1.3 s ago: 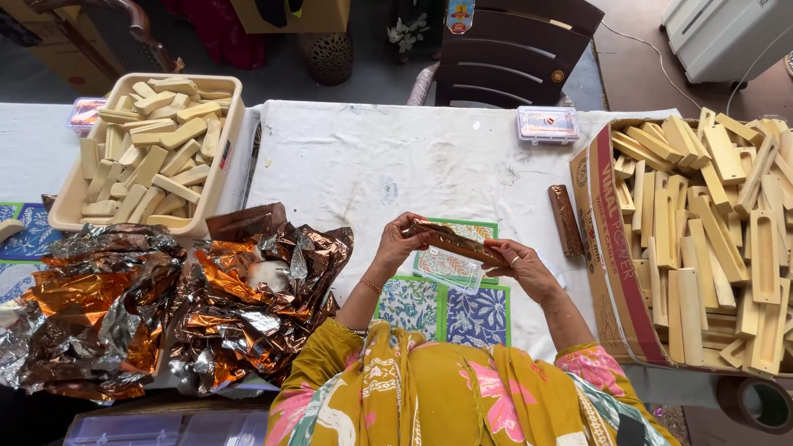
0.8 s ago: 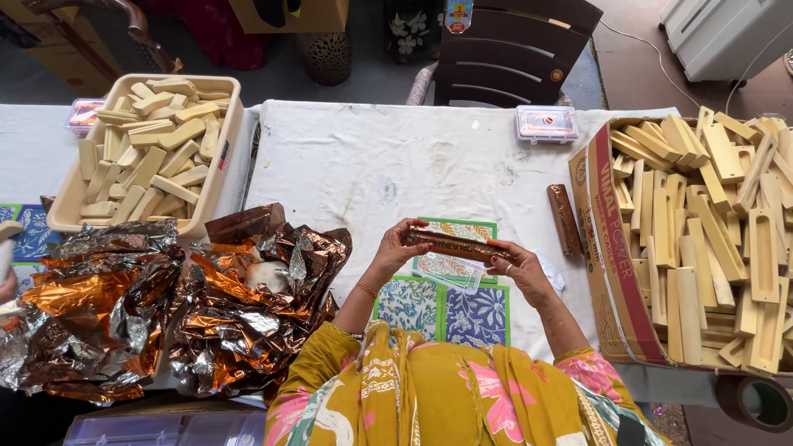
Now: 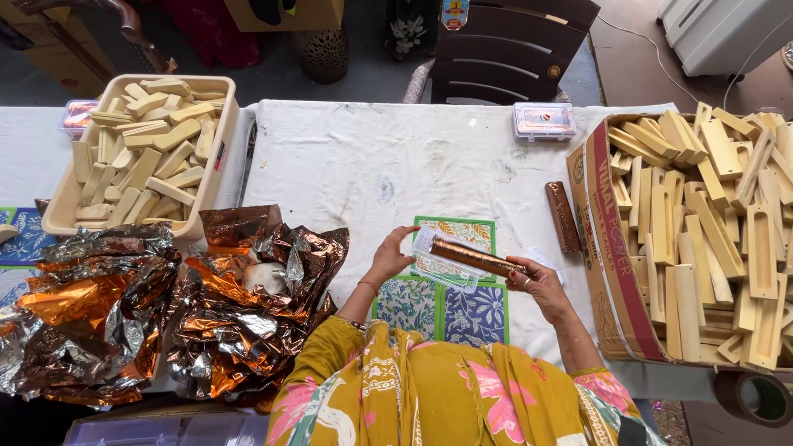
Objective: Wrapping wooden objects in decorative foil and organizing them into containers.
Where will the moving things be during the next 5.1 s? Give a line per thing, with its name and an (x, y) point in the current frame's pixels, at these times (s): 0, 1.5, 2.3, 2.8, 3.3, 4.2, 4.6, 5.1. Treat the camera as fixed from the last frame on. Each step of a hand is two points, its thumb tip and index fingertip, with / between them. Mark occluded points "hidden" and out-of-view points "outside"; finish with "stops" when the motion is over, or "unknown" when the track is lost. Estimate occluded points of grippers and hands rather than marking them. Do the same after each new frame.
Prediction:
copper foil-wrapped wooden block: (477, 258) (441, 267) hidden hidden hidden hidden hidden hidden
copper foil-wrapped wooden block: (561, 217) (561, 217) (561, 217) (557, 214) (530, 208) (449, 253) stops
left hand: (417, 260)/(419, 229) (427, 242)/(423, 237) (414, 275)/(418, 248) (407, 287)/(395, 252) (403, 269)/(392, 239) (424, 240)/(420, 230) (423, 237)/(417, 228) (422, 241)/(421, 235)
right hand: (513, 273)/(510, 258) (468, 273)/(465, 262) (535, 245)/(536, 236) (549, 237)/(563, 217) (534, 224)/(539, 214) (490, 255)/(472, 245) (479, 271)/(477, 242) (491, 251)/(483, 240)

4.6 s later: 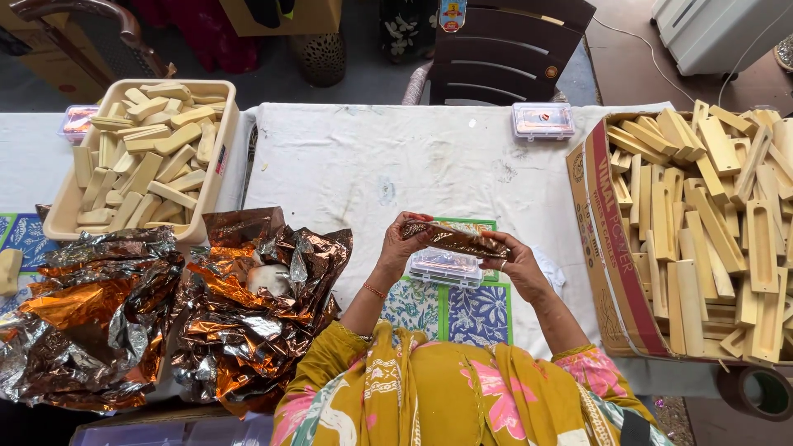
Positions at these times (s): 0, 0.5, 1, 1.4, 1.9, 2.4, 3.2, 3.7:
copper foil-wrapped wooden block: (455, 240) (458, 241) (467, 239) (533, 241) (510, 264) (446, 258) (443, 258) hidden
left hand: (429, 233)/(423, 223) (428, 237)/(427, 231) (434, 252)/(423, 219) (419, 275)/(422, 255) (424, 230)/(419, 232) (423, 237)/(419, 235) (422, 250)/(418, 243) (425, 291)/(421, 268)
right hand: (485, 265)/(482, 236) (496, 245)/(488, 235) (501, 254)/(500, 233) (556, 254)/(561, 239) (536, 267)/(538, 256) (470, 251)/(468, 248) (469, 255)/(478, 245) (475, 258)/(478, 253)

